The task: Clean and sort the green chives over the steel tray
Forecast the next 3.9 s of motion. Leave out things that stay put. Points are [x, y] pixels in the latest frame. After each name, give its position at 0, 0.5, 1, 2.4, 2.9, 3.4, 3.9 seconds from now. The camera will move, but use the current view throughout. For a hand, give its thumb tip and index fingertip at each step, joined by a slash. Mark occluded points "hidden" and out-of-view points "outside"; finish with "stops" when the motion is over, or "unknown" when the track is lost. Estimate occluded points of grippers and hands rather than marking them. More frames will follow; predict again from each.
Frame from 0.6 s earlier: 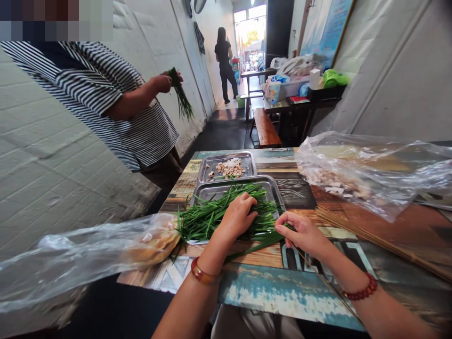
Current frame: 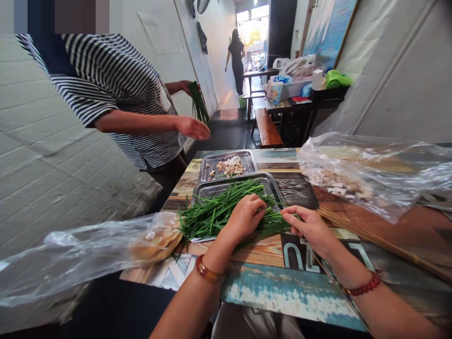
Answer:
left hand: [264, 211]/[266, 211] [268, 220]/[268, 217] [259, 205]/[261, 207] [237, 189]/[242, 187] [247, 194]/[249, 193] [245, 195]/[248, 196] [253, 198]/[255, 198]

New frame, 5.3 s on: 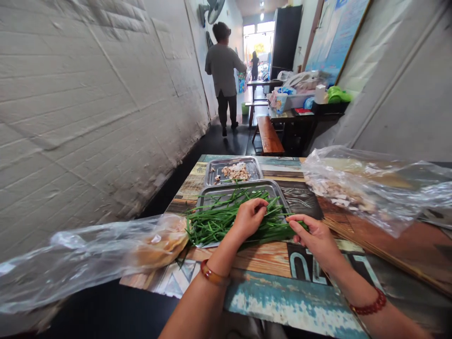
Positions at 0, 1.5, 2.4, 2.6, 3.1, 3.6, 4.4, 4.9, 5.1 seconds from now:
left hand: [264, 209]/[269, 208] [273, 212]/[277, 212] [275, 212]/[278, 215] [270, 214]/[269, 217] [265, 212]/[266, 216] [270, 212]/[273, 218] [271, 214]/[276, 218] stops
right hand: [289, 221]/[286, 220] [283, 216]/[276, 214] [282, 218]/[282, 219] [283, 217]/[284, 219] [283, 217]/[283, 218] [281, 220]/[276, 216] [282, 219]/[277, 216] [283, 218]/[279, 211] [283, 218]/[281, 203]

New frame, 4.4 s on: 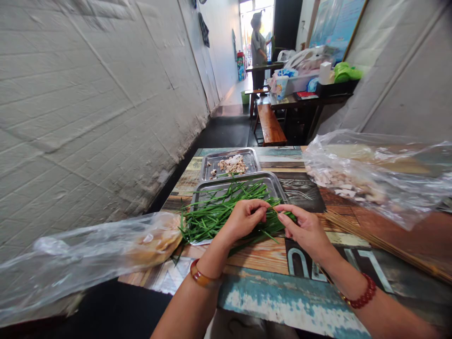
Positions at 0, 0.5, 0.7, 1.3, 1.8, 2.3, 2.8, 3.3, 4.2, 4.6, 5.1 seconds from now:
bunch of green chives: [268, 227] [270, 226] [270, 226] [265, 228] [265, 227] [267, 227] [267, 226] [268, 226] [269, 227] [265, 234] [266, 236]
left hand: [266, 210]/[272, 214] [266, 211]/[273, 213] [266, 211]/[272, 213] [263, 212]/[265, 213] [260, 216]/[261, 220] [259, 212]/[270, 207] [258, 213]/[274, 208] [259, 213]/[274, 210] [271, 216]/[275, 222] [260, 206]/[263, 207] [263, 210]/[263, 211]
right hand: [278, 215]/[273, 211] [278, 215]/[275, 206] [279, 214]/[277, 197] [280, 212]/[284, 212] [279, 212]/[280, 209] [279, 213]/[273, 209] [279, 213]/[273, 209] [279, 213]/[275, 208] [280, 213]/[279, 211] [276, 218]/[277, 223] [275, 219]/[276, 224]

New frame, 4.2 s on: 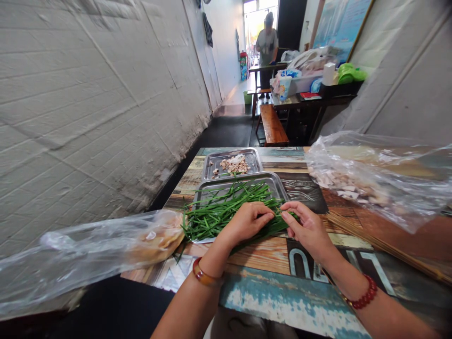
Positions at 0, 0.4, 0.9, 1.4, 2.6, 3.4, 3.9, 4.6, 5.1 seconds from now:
bunch of green chives: [271, 227] [267, 234] [267, 236] [267, 230] [271, 226] [273, 225] [271, 227] stops
left hand: [274, 216]/[277, 222] [262, 206]/[265, 207] [265, 210]/[265, 211] [260, 204]/[267, 203] [271, 209]/[275, 212] [273, 212]/[277, 215] [270, 209]/[275, 211] [263, 210]/[265, 212] [262, 204]/[268, 205]
right hand: [282, 213]/[281, 211] [278, 218]/[279, 224] [277, 220]/[278, 224] [280, 215]/[276, 214] [281, 213]/[275, 210] [282, 212]/[280, 198] [281, 214]/[286, 215] [279, 216]/[278, 216] [281, 213]/[277, 213]

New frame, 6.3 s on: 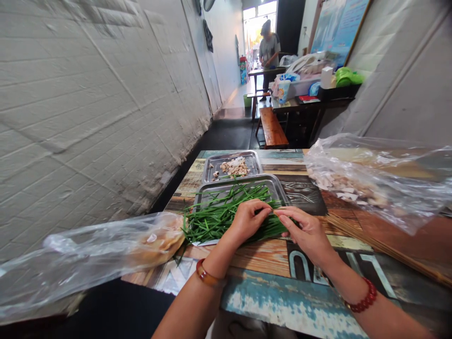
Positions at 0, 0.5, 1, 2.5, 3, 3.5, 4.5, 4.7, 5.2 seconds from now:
right hand: [278, 217]/[271, 216] [283, 223]/[281, 216] unknown

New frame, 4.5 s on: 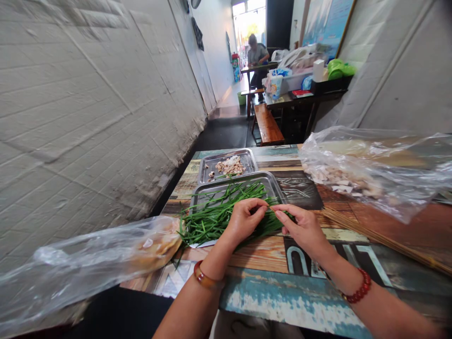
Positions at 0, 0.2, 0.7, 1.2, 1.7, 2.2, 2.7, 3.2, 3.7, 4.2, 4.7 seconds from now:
bunch of green chives: [268, 223] [268, 223] [268, 223] [271, 223] [271, 222] [271, 221] [271, 221] [263, 211] [261, 207] [269, 211] [275, 207]
left hand: [266, 208]/[270, 210] [265, 208]/[269, 209] [266, 208]/[271, 209] [267, 208]/[272, 209] [267, 209]/[272, 210] [268, 210]/[271, 213] [271, 212]/[274, 213] [260, 202]/[259, 207] [269, 207]/[264, 221] [277, 218]/[267, 229] [264, 222]/[262, 211]
right hand: [276, 212]/[270, 211] [276, 212]/[270, 211] [276, 212]/[270, 211] [276, 212]/[270, 211] [277, 210]/[275, 194] [277, 211]/[276, 205] [280, 209]/[277, 206] [278, 213]/[274, 215] [277, 219]/[272, 222] [277, 214]/[274, 206] [300, 194]/[298, 194]

